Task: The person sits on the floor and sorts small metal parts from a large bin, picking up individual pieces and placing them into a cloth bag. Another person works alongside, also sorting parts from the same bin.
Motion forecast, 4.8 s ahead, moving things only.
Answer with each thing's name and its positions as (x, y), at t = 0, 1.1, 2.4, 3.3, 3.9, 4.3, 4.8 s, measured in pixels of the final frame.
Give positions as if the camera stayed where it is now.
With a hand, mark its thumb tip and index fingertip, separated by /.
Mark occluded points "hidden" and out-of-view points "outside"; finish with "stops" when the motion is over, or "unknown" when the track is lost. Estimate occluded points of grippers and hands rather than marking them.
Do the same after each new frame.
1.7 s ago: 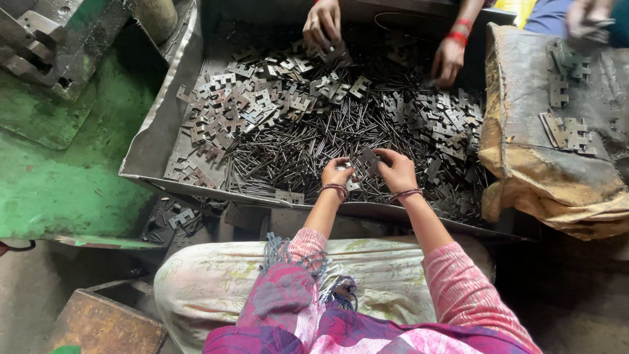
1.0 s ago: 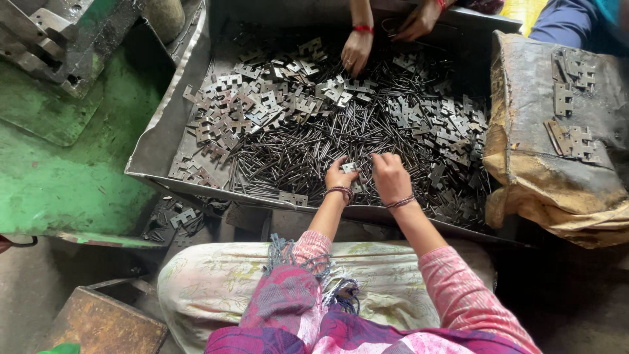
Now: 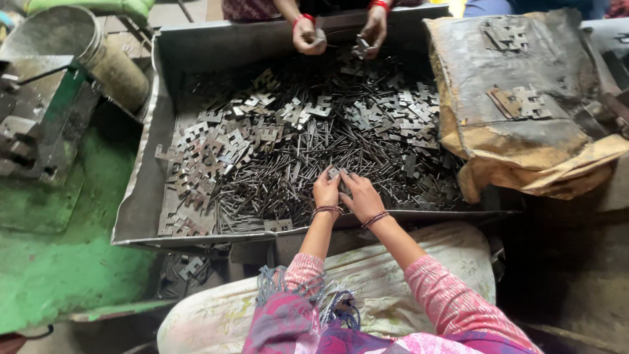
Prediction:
notched metal hinge plate: (333, 174) (376, 174) hidden hidden hidden hidden hidden
notched metal hinge plate: (342, 180) (384, 185) hidden hidden hidden hidden hidden
left hand: (338, 175)/(334, 163) (380, 181)/(379, 164) (260, 185)/(256, 179) (217, 178)/(217, 174) (306, 168)/(312, 154) (321, 168)/(329, 157) (335, 165)/(334, 163)
right hand: (342, 193)/(343, 170) (389, 194)/(395, 167) (406, 170)/(400, 161) (407, 193)/(394, 164) (403, 197)/(397, 170) (393, 200)/(397, 178) (391, 198)/(396, 182)

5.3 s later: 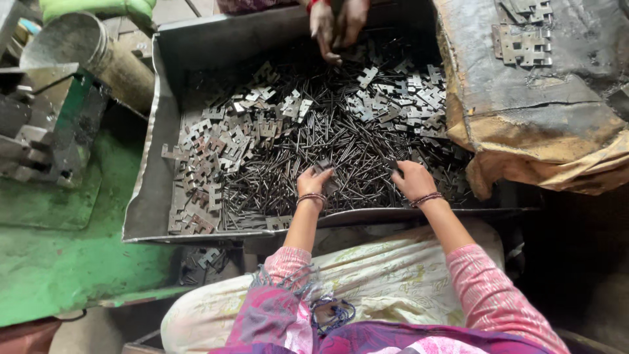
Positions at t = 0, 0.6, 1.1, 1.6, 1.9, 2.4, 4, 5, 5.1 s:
notched metal hinge plate: (323, 167) (334, 178) (334, 179) (334, 181) (335, 180) (334, 174) hidden hidden hidden
notched metal hinge plate: (395, 169) (363, 175) (341, 177) (339, 183) (335, 189) (331, 178) hidden hidden (547, 89)
notched metal hinge plate: hidden hidden hidden hidden hidden hidden hidden (257, 164) (273, 161)
left hand: (331, 170)/(327, 164) (340, 175)/(337, 170) (341, 177)/(337, 171) (336, 176)/(334, 170) (336, 176)/(336, 169) (330, 173)/(335, 167) (252, 171)/(255, 164) (249, 167)/(252, 160) (260, 165)/(265, 157)
right hand: (393, 172)/(393, 165) (369, 176)/(364, 179) (346, 179)/(348, 175) (345, 182)/(346, 175) (344, 186)/(343, 181) (330, 194)/(332, 180) (495, 122)/(490, 113) (372, 188)/(371, 187) (371, 186)/(372, 187)

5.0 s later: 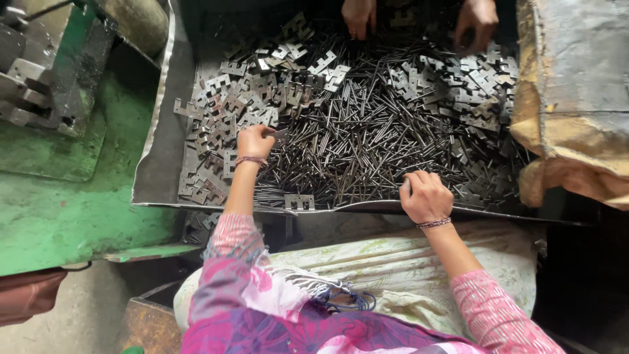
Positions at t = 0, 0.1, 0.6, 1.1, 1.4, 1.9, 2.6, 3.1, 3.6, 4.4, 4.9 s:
notched metal hinge plate: (277, 135) (297, 134) (369, 162) (366, 157) (368, 154) (367, 162) (371, 159) (371, 160) (371, 159) (373, 143) hidden
notched metal hinge plate: hidden hidden hidden hidden hidden hidden (457, 142) (399, 145) (377, 160) (383, 151) (457, 135)
left hand: (269, 137)/(273, 130) (283, 138)/(288, 129) (368, 152)/(372, 142) (366, 157)/(365, 142) (367, 156)/(369, 147) (364, 162)/(368, 152) (368, 158)/(372, 147) (366, 154)/(372, 148) (366, 154)/(373, 149) (376, 146)/(383, 141) (515, 120)/(520, 103)
right hand: (407, 180)/(406, 178) (406, 178)/(406, 178) (380, 180)/(375, 167) (414, 153)/(411, 148) (383, 165)/(386, 160) (437, 151)/(439, 148) (455, 159)/(459, 157) (403, 144)/(400, 140) (381, 147)/(380, 143) (381, 167)/(382, 142) (609, 86)/(617, 64)

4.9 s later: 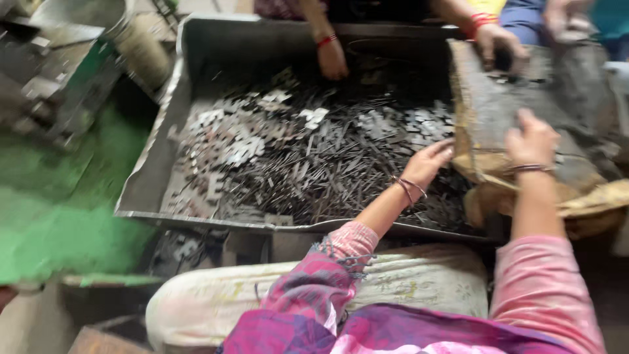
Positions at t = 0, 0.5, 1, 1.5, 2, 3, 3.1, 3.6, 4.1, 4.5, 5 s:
notched metal hinge plate: (408, 163) (472, 148) (544, 132) (544, 132) (544, 132) (544, 132) (544, 132) hidden hidden hidden hidden
notched metal hinge plate: hidden hidden hidden hidden (304, 159) (348, 178) (347, 176) (347, 182) (348, 180) (346, 182) (343, 187)
thin steel pin: hidden hidden hidden hidden (368, 166) (360, 170) (359, 169) (361, 178) (362, 172) (354, 176) hidden
left hand: (448, 151)/(451, 140) (266, 164)/(270, 156) (238, 160)/(243, 151) (231, 175)/(229, 166) (301, 166)/(302, 158) (339, 179)/(344, 170) (341, 177)/(342, 167) (346, 183)/(340, 173) (346, 183)/(339, 169) (345, 185)/(341, 172) (341, 188)/(337, 176)

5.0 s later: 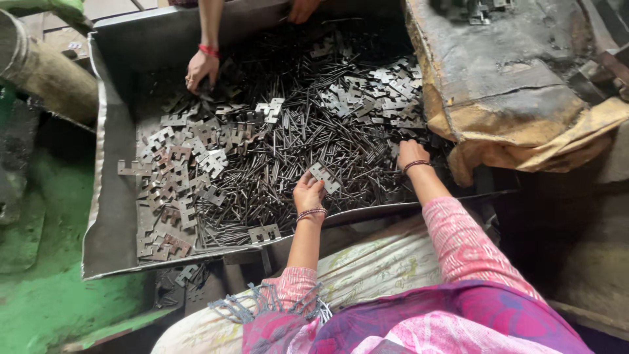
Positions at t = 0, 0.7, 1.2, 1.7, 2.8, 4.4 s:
notched metal hinge plate: (324, 178) (328, 173) (328, 172) (315, 168) (315, 164) hidden
notched metal hinge plate: (395, 150) (386, 145) (342, 159) (314, 171) (324, 171) hidden
left hand: (322, 180)/(315, 168) (326, 177)/(318, 164) (327, 176)/(318, 163) (324, 175)/(321, 163) (319, 168)/(314, 159) (208, 189)/(195, 187)
right hand: (403, 151)/(402, 147) (387, 151)/(387, 145) (344, 159)/(343, 149) (325, 182)/(315, 169) (323, 181)/(326, 160) (452, 88)/(451, 76)

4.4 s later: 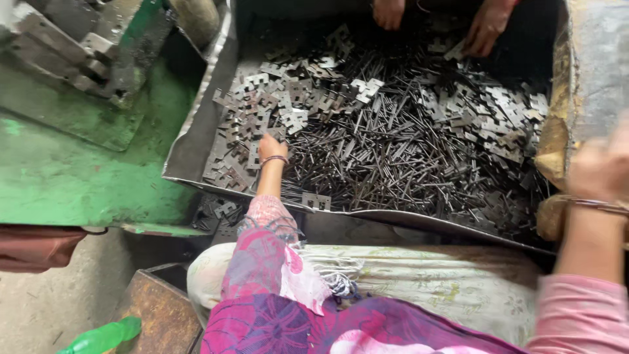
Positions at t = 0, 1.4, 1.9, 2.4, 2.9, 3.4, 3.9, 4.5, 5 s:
notched metal hinge plate: (275, 135) hidden (373, 167) (369, 167) (365, 167) (361, 167) (364, 171) (371, 176) (365, 174)
notched metal hinge plate: hidden hidden hidden hidden (429, 135) (412, 156) (410, 154) (403, 152) (367, 173)
left hand: (282, 143)/(271, 137) (404, 159)/(400, 158) (363, 172)/(372, 162) (362, 179)/(374, 168) (366, 173)/(374, 164) (369, 164)/(366, 159) (372, 168)/(370, 161) (364, 156)/(371, 161) (355, 150)/(371, 156)
right hand: (596, 120)/(602, 107) (475, 174)/(475, 164) (514, 126)/(548, 119) (509, 128)/(530, 119) (443, 146)/(440, 140) (430, 173)/(424, 154) (411, 172)/(415, 155) (405, 166)/(397, 161) (371, 176)/(356, 166)

